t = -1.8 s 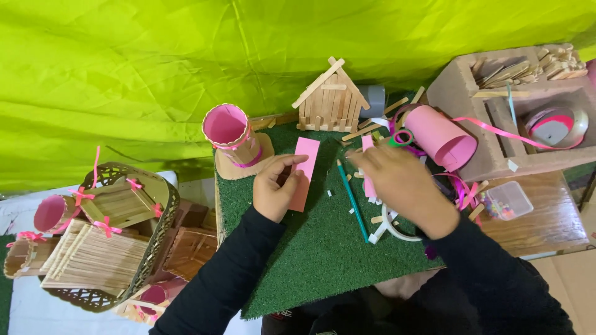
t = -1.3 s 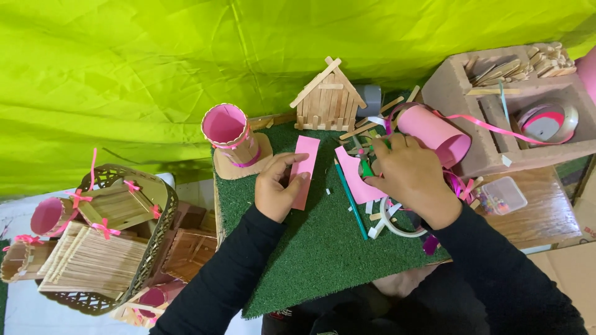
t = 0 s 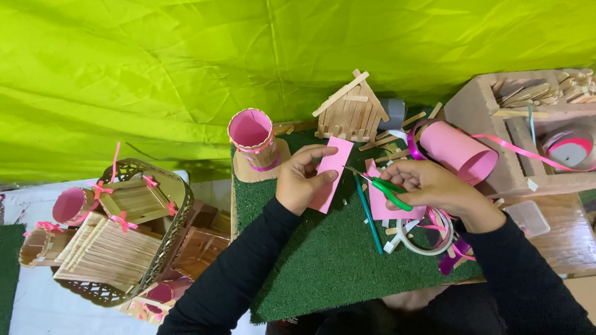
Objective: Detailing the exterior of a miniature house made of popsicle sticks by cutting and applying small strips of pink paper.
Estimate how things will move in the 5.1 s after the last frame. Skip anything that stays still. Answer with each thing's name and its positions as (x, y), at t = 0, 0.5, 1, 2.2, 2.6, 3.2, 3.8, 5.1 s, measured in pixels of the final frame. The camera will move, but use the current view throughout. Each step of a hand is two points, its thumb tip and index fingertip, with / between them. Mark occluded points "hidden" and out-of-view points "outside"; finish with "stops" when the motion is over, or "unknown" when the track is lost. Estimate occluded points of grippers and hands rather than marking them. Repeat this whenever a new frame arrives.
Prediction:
green-handled scissors: (380, 185) (379, 187) (363, 153) (380, 191) (376, 192) (375, 193) (372, 194) (382, 154)
pink paper strip: (331, 174) (333, 181) (339, 199) (333, 189) (333, 190) (333, 190) (335, 192) (339, 199)
left hand: (338, 172)/(334, 151) (339, 179)/(335, 160) (348, 185)/(344, 177) (343, 184)/(337, 164) (344, 186)/(338, 166) (343, 185)/(338, 166) (348, 187)/(342, 168) (356, 192)/(355, 166)
right hand: (386, 202)/(380, 185) (384, 209)/(376, 185) (353, 174)/(365, 140) (385, 212)/(377, 188) (382, 213)/(373, 191) (383, 213)/(375, 193) (379, 212)/(374, 194) (367, 170)/(383, 137)

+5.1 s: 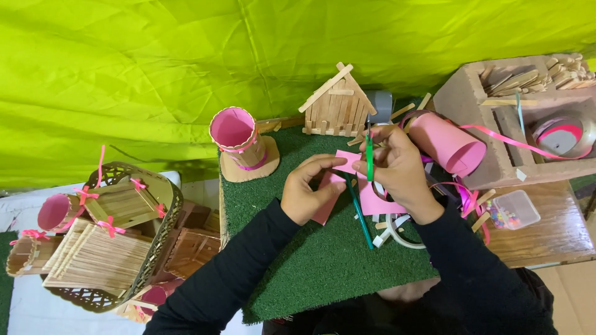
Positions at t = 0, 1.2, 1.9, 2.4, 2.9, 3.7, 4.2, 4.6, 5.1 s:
green-handled scissors: (370, 149) (342, 178) (341, 181) (342, 179) (342, 178) (366, 173) stops
small pink paper square: (348, 162) (314, 150) (314, 150) (318, 151) (319, 156) (334, 145) (336, 117) (328, 109) (332, 111)
left hand: (346, 188)/(343, 162) (319, 163)/(310, 152) (317, 161)/(309, 150) (321, 164)/(312, 153) (322, 165)/(314, 152) (330, 150)/(313, 144) (319, 144)/(305, 132) stops
right hand: (356, 166)/(371, 132) (342, 199)/(341, 181) (335, 202)/(339, 184) (334, 199)/(340, 181) (335, 195)/(341, 181) (381, 192)/(369, 178) (346, 119)/(347, 119) (338, 112)/(338, 110) (342, 114)/(342, 111)

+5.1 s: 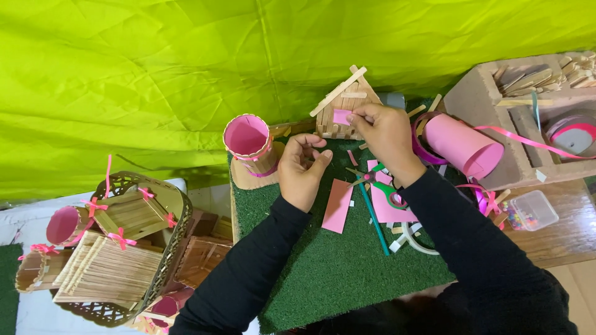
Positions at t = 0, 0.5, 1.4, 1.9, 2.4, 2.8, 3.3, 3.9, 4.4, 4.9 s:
green-handled scissors: (378, 181) (378, 181) (378, 181) (376, 179) (389, 178) (393, 178) (386, 178) stops
small pink paper square: (343, 117) (342, 116) (327, 145) (326, 144) (334, 150) (338, 153) (347, 160) (349, 162) (351, 164) (353, 166)
left hand: (328, 152)/(319, 142) (328, 153)/(320, 144) (328, 151)/(325, 141) (328, 154)/(324, 141) (338, 158)/(335, 145) (338, 166)/(339, 149) (343, 174)/(348, 155) (344, 176)/(351, 158) (347, 177)/(352, 158) (351, 179)/(355, 160)
right hand: (353, 120)/(353, 117) (352, 118)/(351, 116) (352, 140)/(351, 123) (395, 197)/(376, 175) (407, 193)/(405, 177) (421, 199)/(400, 175) (407, 192)/(386, 174) (410, 191)/(388, 177) (411, 191)/(390, 180) (407, 194)/(389, 181)

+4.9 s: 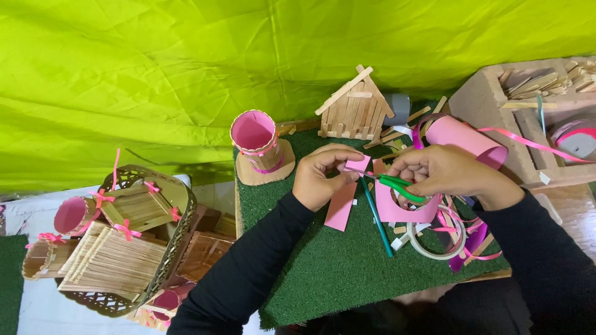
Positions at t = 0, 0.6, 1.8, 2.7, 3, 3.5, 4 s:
green-handled scissors: (390, 181) (405, 181) (383, 136) (362, 181) stops
small pink paper square: (358, 165) (348, 153) (363, 159) (338, 154) stops
left hand: (355, 178)/(360, 159) (344, 168)/(350, 148) (346, 158)/(346, 155) (338, 159)/(333, 155) stops
right hand: (411, 194)/(393, 181) (424, 196)/(425, 171) (369, 158)/(386, 121) (361, 196)/(357, 191) (361, 199)/(357, 192) stops

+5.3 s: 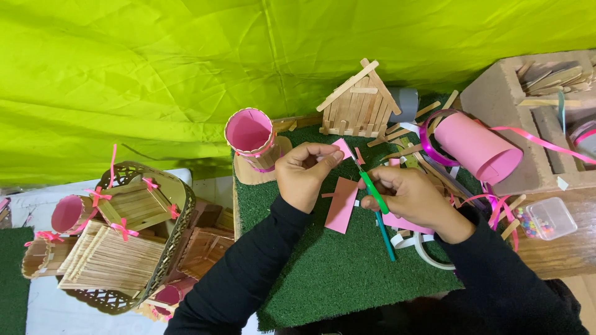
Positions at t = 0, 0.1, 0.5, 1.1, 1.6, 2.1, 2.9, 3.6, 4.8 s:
green-handled scissors: (367, 180) (371, 175) (412, 146) (389, 156) (367, 181) (368, 181) (382, 168) (398, 156) (395, 170)
small pink paper square: (342, 149) (343, 150) (356, 162) (352, 156) (344, 148) (345, 150) (342, 152) (368, 172) (328, 137)
left hand: (340, 155)/(335, 148) (341, 155)/(336, 148) (359, 171)/(354, 153) (350, 162)/(347, 161) (348, 158)/(343, 146) (349, 159)/(344, 147) (344, 159)/(342, 147) (353, 172)/(340, 157) (324, 144)/(327, 137)
right hand: (361, 202)/(362, 190) (363, 196)/(363, 183) (380, 170)/(396, 136) (368, 181)/(380, 147) (358, 203)/(362, 184) (357, 202)/(361, 185) (364, 194)/(366, 165) (370, 179)/(387, 143) (419, 196)/(407, 163)

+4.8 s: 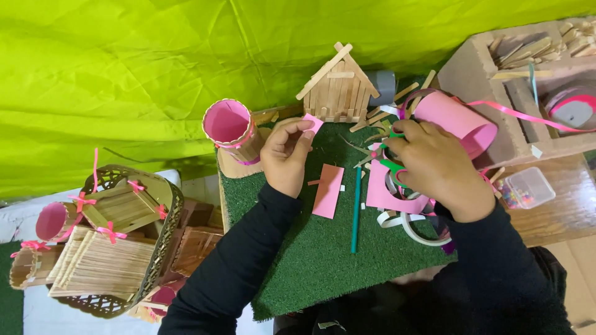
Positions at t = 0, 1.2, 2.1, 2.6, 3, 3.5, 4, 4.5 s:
green-handled scissors: (381, 154) (395, 138) hidden hidden hidden hidden hidden hidden
pink paper strip: (328, 191) (335, 193) (401, 131) stops
small pink paper square: (312, 124) (317, 140) (341, 162) (338, 166) (336, 167) (335, 165) (336, 164) (332, 174)
teal pencil: (357, 209) (337, 175) (350, 148) (341, 138) (337, 156) (373, 121) (396, 131) (393, 191)
left hand: (308, 131)/(310, 124) (316, 156)/(318, 140) (332, 179)/(336, 159) (328, 188)/(332, 167) (328, 192)/(330, 171) (329, 196)/(332, 169) (328, 197)/(332, 170) (331, 184)/(328, 176)
right hand: (405, 178)/(392, 146) (349, 177)/(344, 157) (350, 159)/(344, 141) (341, 142)/(341, 132) (351, 162)/(350, 159) (357, 127)/(346, 134) (351, 146)/(342, 147) (383, 183)/(382, 173)

